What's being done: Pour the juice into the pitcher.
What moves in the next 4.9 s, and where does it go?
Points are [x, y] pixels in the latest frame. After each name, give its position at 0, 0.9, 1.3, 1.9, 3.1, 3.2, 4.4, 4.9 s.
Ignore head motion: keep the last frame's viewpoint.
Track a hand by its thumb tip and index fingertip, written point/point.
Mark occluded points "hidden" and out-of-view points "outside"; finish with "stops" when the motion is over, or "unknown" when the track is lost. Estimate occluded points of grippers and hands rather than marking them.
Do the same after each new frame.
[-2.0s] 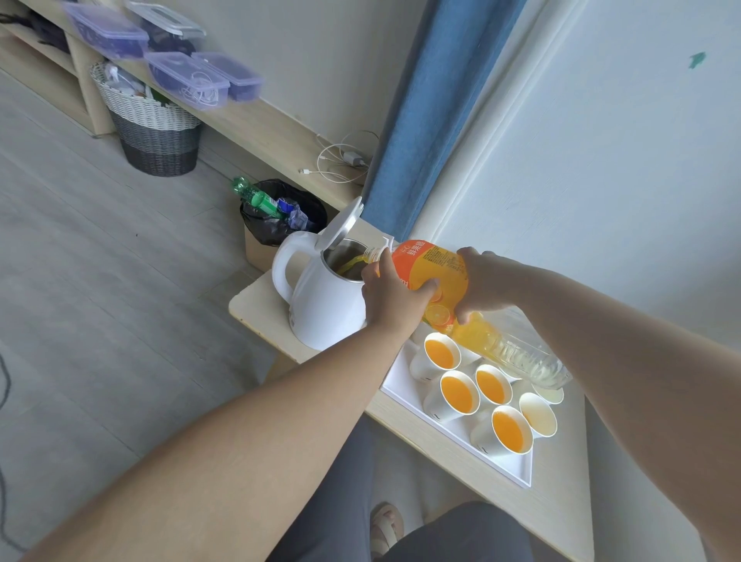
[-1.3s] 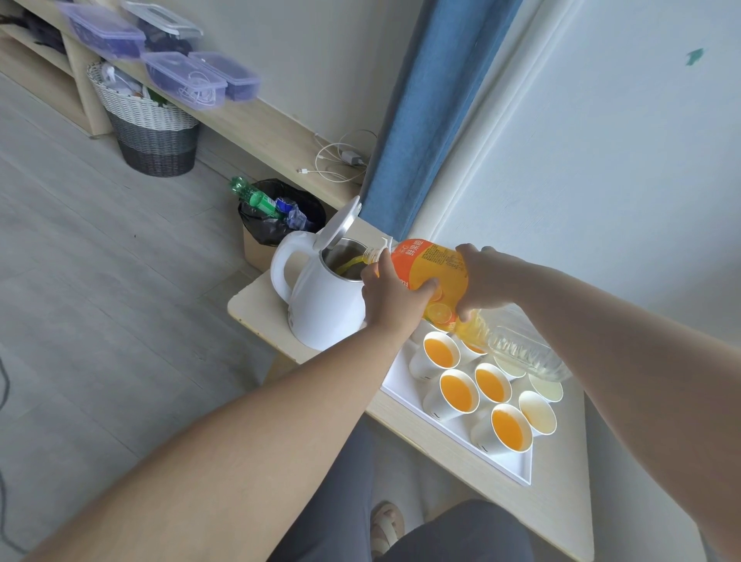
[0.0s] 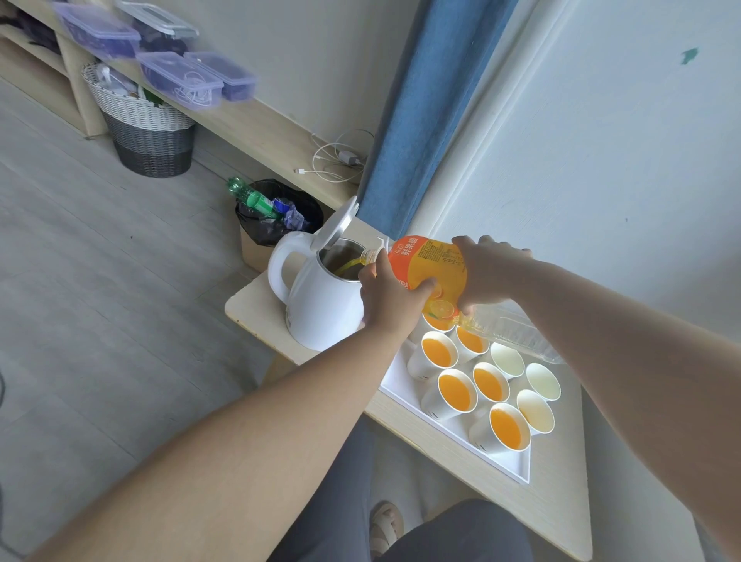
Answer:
clear juice bottle with orange label: [469, 297] [471, 283] [474, 274] [477, 263] [479, 233] [478, 231] [454, 270] [401, 350]
left hand: [435, 274]/[382, 240] [434, 272]/[381, 239] [433, 272]/[381, 242] [432, 272]/[381, 246] [421, 261]/[378, 247] [419, 261]/[379, 250] [402, 270]/[364, 244] [398, 275]/[333, 234]
right hand: [459, 313]/[452, 250] [462, 302]/[448, 227] [464, 295]/[446, 223] [458, 285]/[440, 215] [453, 254]/[423, 194] [452, 252]/[421, 194] [442, 293]/[428, 224] [395, 353]/[389, 320]

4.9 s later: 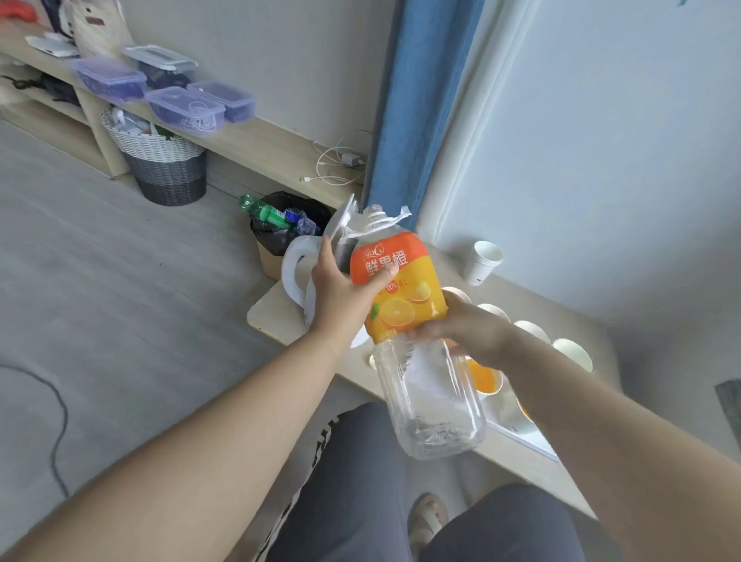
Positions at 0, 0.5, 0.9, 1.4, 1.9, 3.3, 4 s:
clear juice bottle with orange label: [411, 336] [304, 371] [304, 382] [303, 372] [345, 350] [439, 324] [427, 317]
white bottle cap: [372, 362] [372, 362] [377, 360] [387, 342] [446, 311] [580, 293] [573, 319]
left hand: [398, 263]/[333, 233] [347, 342]/[328, 287] [345, 370]/[332, 320] [340, 366]/[332, 313] [384, 365]/[393, 285] [483, 353]/[502, 251] [488, 357]/[515, 263]
right hand: [403, 339]/[398, 309] [369, 342]/[375, 338] [371, 373]/[384, 351] [383, 347]/[388, 341] [436, 326]/[439, 304] [558, 291]/[559, 291] [564, 291]/[568, 327]

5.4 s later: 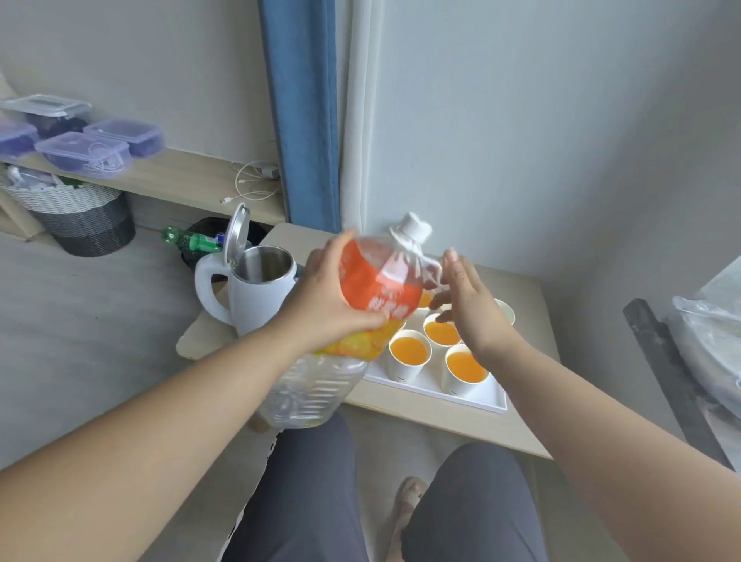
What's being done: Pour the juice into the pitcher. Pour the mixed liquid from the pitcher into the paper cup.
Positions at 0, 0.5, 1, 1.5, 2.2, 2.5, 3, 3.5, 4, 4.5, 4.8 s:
clear juice bottle with orange label: [347, 327] [348, 169] [318, 193] [307, 191] stops
white bottle cap: [415, 227] [375, 60] [315, 134] [304, 134] stops
white kettle pitcher with hinged lid: [259, 292] [259, 292] [259, 292] [259, 292] [259, 292] [260, 291] [262, 299] [277, 305] [281, 319] [275, 326] [292, 335]
left hand: [384, 319]/[359, 228] [378, 144]/[344, 103] [332, 171]/[309, 153] [319, 167]/[295, 157] [254, 204]/[257, 210] [226, 234]/[238, 249] [236, 262]/[234, 249] [261, 306]/[258, 319] [253, 265]/[260, 272] [252, 266]/[268, 278] [257, 259]/[278, 279]
right hand: [445, 251]/[425, 272] [373, 175]/[366, 172] [328, 193]/[332, 183] [313, 202]/[318, 196] [233, 185]/[239, 188] [252, 232]/[241, 221] [261, 267]/[278, 243] [238, 334]/[260, 332] [271, 332]/[282, 332] [285, 331]/[292, 326] [297, 319]/[318, 326]

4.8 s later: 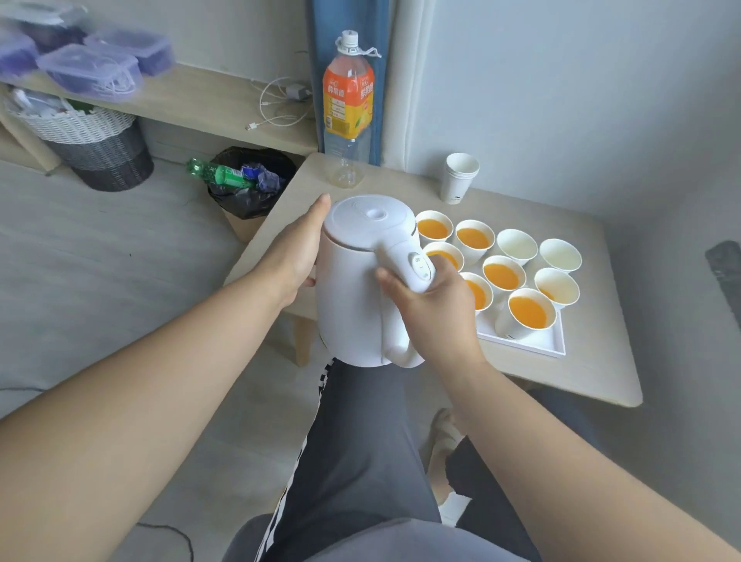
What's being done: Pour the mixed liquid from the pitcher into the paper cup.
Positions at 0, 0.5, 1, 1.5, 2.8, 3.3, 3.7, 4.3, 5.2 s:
white kettle pitcher with hinged lid: [366, 282] [538, 314] [676, 278] [677, 241] [651, 242] [649, 244] [654, 245] [664, 243] [672, 239]
left hand: [327, 194]/[349, 218] [532, 221]/[526, 243] [686, 191]/[641, 213] [732, 160]/[713, 139] [645, 174]/[637, 157] [639, 176]/[631, 160] [640, 176]/[635, 160] [646, 175]/[640, 158] [655, 166]/[647, 151]
right hand: [381, 265]/[405, 274] [641, 286]/[689, 322] outside outside [679, 161]/[735, 162] [672, 165]/[727, 162] [676, 166]/[735, 161] [683, 160]/outside [692, 151]/outside

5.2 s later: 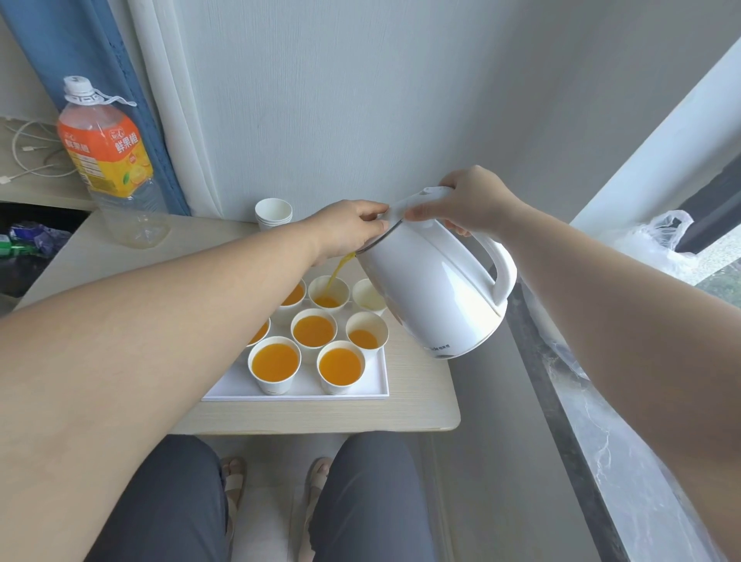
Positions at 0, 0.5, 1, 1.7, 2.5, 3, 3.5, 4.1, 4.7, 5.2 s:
white kettle pitcher with hinged lid: [432, 279] [436, 278] [439, 275] [435, 274] [433, 275] [436, 274] [434, 272] [428, 273] [406, 264] [443, 284]
left hand: [390, 223]/[389, 206] [391, 221]/[390, 205] [393, 216]/[391, 200] [388, 214]/[391, 201] [386, 217]/[388, 204] [387, 217]/[391, 205] [386, 217]/[389, 204] [380, 221]/[383, 208] [370, 202]/[376, 187] [408, 223]/[408, 209]
right hand: [403, 214]/[445, 213] [403, 210]/[449, 209] [406, 206]/[450, 204] [402, 206]/[445, 203] [400, 208]/[441, 205] [403, 206]/[445, 203] [400, 205]/[443, 201] [395, 208]/[436, 203] [411, 198]/[447, 200] [432, 214]/[473, 217]

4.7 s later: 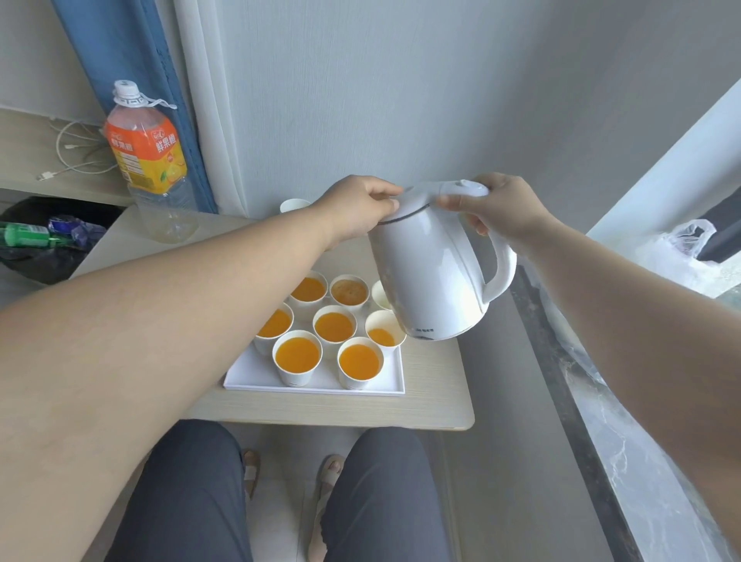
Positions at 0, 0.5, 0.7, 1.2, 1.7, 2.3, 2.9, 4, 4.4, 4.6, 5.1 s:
white kettle pitcher with hinged lid: [430, 264] [464, 284] [468, 291] [470, 297] [472, 296] [482, 295] [488, 291] [496, 287] [498, 283] stops
left hand: [397, 204]/[402, 190] [432, 225]/[431, 212] [435, 238]/[434, 225] [428, 245]/[432, 236] [429, 248]/[430, 238] [436, 250]/[442, 239] [441, 247]/[446, 233] [447, 239]/[452, 228] [447, 236]/[450, 224] [447, 234]/[451, 222] [452, 230]/[454, 220]
right hand: [437, 201]/[471, 204] [456, 217]/[496, 221] [452, 227]/[488, 229] [447, 237]/[485, 239] [445, 239]/[482, 239] [453, 238]/[488, 234] [456, 234]/[493, 229] [453, 231]/[492, 226] [453, 228]/[492, 221] stops

